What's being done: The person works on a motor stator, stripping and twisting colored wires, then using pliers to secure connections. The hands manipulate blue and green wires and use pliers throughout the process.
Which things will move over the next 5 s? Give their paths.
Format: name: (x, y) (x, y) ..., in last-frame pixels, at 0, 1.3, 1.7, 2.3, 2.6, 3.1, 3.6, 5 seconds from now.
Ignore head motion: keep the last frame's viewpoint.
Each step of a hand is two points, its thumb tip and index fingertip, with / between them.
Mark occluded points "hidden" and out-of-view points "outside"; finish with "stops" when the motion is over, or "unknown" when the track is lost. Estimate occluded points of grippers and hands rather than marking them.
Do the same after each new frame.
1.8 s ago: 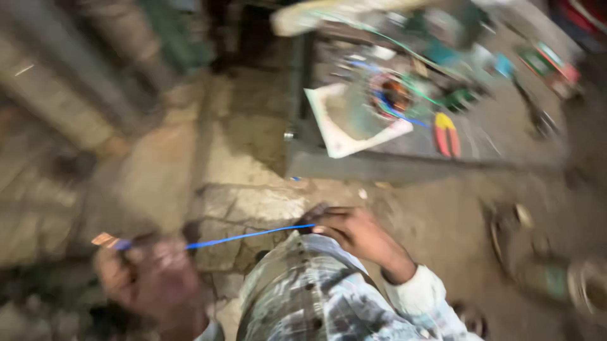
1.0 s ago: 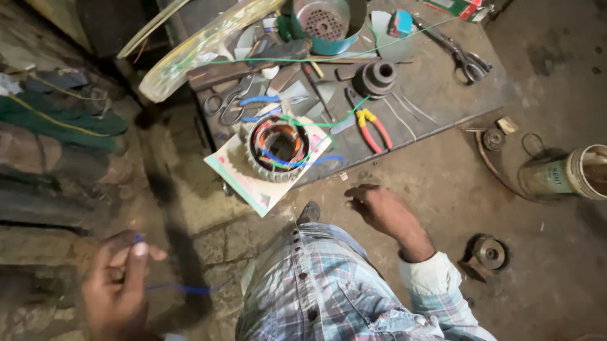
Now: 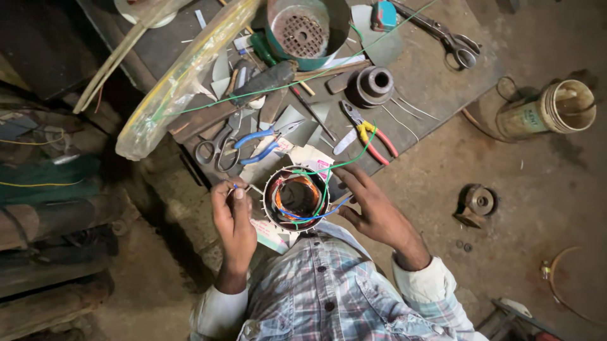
loose blue wire with stripped ends: (234, 189) hidden hidden (222, 220) (190, 260) (283, 223) (274, 222) (297, 192)
left hand: (239, 192)/(240, 186) (250, 161)/(247, 157) (221, 183)/(221, 177) (220, 229)/(215, 222) (270, 232)/(269, 226) (281, 230)/(281, 224) (274, 226)/(272, 218) (301, 206)/(292, 190)
right hand: (339, 212)/(334, 171) (326, 235)/(327, 206) (333, 228)/(331, 206) (336, 230)/(332, 216) (341, 232)/(336, 222) (362, 212)/(362, 205) (366, 226)/(362, 210) (351, 192)/(352, 185)

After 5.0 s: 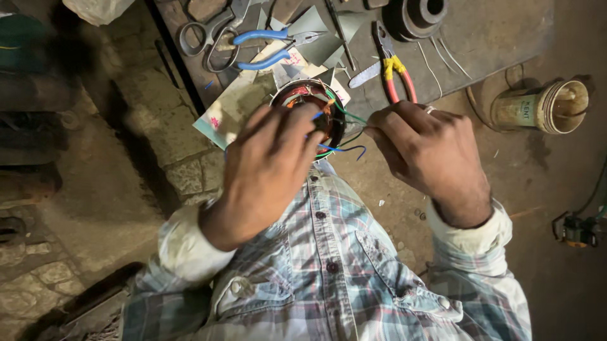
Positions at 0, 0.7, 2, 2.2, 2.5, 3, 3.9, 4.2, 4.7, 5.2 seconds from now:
loose blue wire with stripped ends: (317, 116) (236, 148) (245, 175) (258, 191) (273, 177) (301, 154) (304, 164) (293, 179) (318, 211) (343, 242)
short flat metal blade: (365, 75) (365, 75) (365, 75) (365, 75) (365, 75) (354, 15) (352, 102) (358, 87) (398, 99) (326, 134)
left hand: (318, 134)/(313, 112) (326, 124)/(330, 103) (316, 180)/(315, 174) (312, 178)/(311, 173) (313, 182)/(313, 172) (315, 162)/(313, 171) (371, 176)/(356, 195) (354, 160)/(345, 183) (339, 178)/(343, 180) (303, 196)/(301, 196)
right hand: (372, 131)/(378, 123) (386, 107)/(388, 101) (411, 169)/(405, 154) (382, 82)/(385, 68) (364, 70)/(355, 54) (364, 18)/(376, 4) (371, 100)/(352, 102) (387, 87)/(376, 78) (406, 107)/(404, 91) (333, 148)/(340, 128)

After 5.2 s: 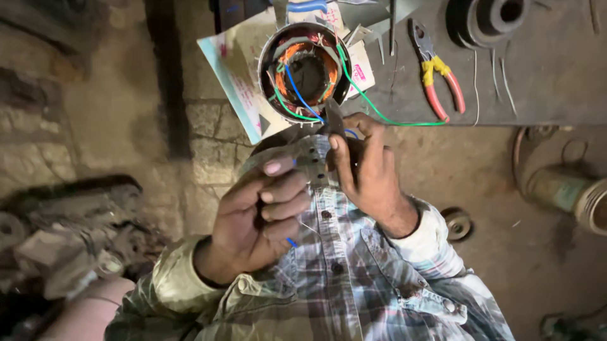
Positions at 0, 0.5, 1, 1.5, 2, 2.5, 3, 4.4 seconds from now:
loose blue wire with stripped ends: (291, 242) (260, 246) (220, 191) (151, 98) (276, 227) (263, 230) hidden (269, 224)
short flat metal blade: (335, 123) (322, 124) (314, 143) (372, 138) (350, 136) (320, 114) (303, 117) (348, 108)
left hand: (271, 174)/(268, 172) (262, 169)/(255, 171) (253, 166)/(262, 175) (283, 142)/(280, 141) (255, 160)/(251, 163) (260, 158)/(248, 164) (262, 159)/(248, 168) (255, 155)/(245, 160)
right hand: (334, 140)/(351, 121) (317, 148)/(335, 128) (325, 159)/(332, 138) (373, 154)/(384, 135) (348, 152)/(358, 131) (320, 140)/(331, 107) (309, 149)/(314, 112) (349, 132)/(357, 106)

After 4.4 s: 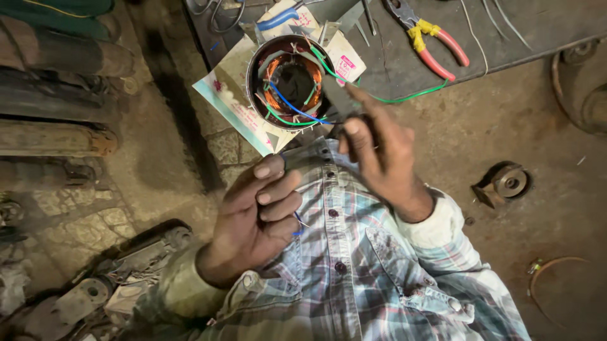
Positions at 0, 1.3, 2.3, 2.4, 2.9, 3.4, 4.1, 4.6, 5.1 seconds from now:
loose blue wire with stripped ends: (298, 230) (223, 95) (286, 250) (284, 251) (283, 250) (271, 216) (253, 170) (250, 175) (291, 247)
short flat metal blade: (340, 99) (319, 123) (332, 115) (330, 116) (315, 137) (324, 117) (348, 107) (329, 114) (339, 106)
left hand: (266, 169)/(259, 177) (235, 116)/(258, 71) (275, 191)/(279, 180) (276, 187)/(279, 181) (279, 188)/(282, 182) (289, 182)/(291, 185) (287, 191)/(295, 180) (281, 200)/(290, 175) (252, 183)/(262, 169)
right hand: (351, 121)/(350, 94) (349, 150)/(350, 128) (343, 138)/(348, 110) (334, 139)/(341, 110) (330, 152)/(323, 126) (353, 143)/(334, 106) (371, 130)/(357, 99) (363, 149)/(337, 121) (355, 131)/(349, 108)

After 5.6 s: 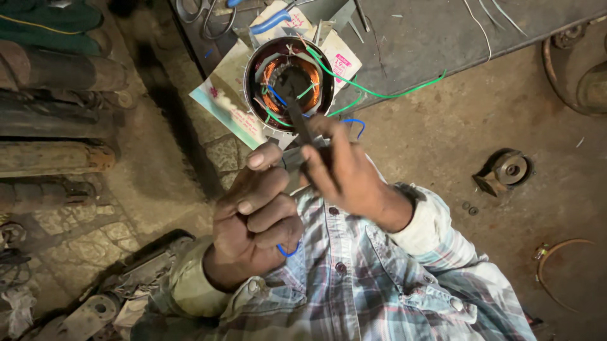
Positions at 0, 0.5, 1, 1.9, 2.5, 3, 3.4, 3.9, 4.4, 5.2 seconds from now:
loose blue wire with stripped ends: (287, 253) hidden hidden (238, 205) (217, 171) (118, 194) (159, 150) (195, 111) (171, 105) (135, 95)
short flat metal blade: (298, 119) (499, 57) (363, 53) stops
left hand: (238, 195)/(250, 172) (283, 199)/(305, 194) (334, 203)/(341, 188) (241, 221)/(194, 195) (177, 186)/(181, 170) (110, 149)/(102, 130) (173, 135)/(180, 106) (196, 128)/(206, 100) (205, 119)/(214, 98) (215, 110)/(219, 94)
right hand: (306, 148)/(314, 117) (485, 85)/(498, 72) (317, 143)/(320, 148) (286, 200)/(277, 194) (246, 175)/(239, 173) (269, 153)/(259, 152) (252, 154)/(252, 141) (250, 148)/(241, 129) (247, 124)/(237, 108) (252, 106)/(260, 106)

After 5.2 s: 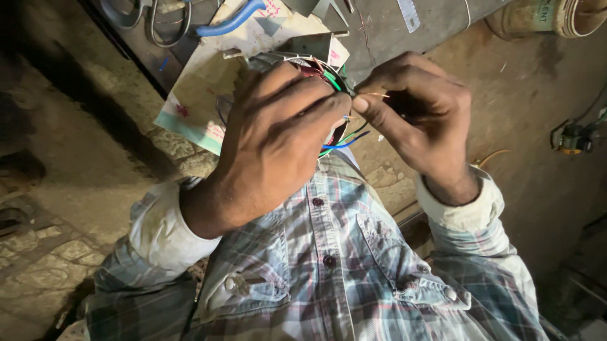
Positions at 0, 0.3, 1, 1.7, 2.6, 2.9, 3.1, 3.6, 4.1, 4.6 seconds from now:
loose blue wire with stripped ends: (220, 116) (220, 113) (219, 121) (218, 121) (351, 121) (234, 107) (231, 108) (225, 114) stops
left hand: (336, 118)/(344, 99) (339, 118)/(339, 104) (355, 115)/(348, 103) (352, 121)/(348, 102) (334, 130)/(342, 107) (338, 138)/(351, 114) (344, 139)/(357, 113) (347, 136)/(355, 111) (351, 132)/(353, 112) (345, 137)/(357, 114)
right hand: (358, 100)/(369, 100) (348, 132)/(356, 122) (387, 136)/(386, 123) (379, 110)/(376, 104) (373, 148)/(372, 124) (382, 152)/(373, 128) (384, 153)/(375, 132) (388, 152)/(382, 125) (387, 157)/(384, 130) (383, 157)/(379, 134)

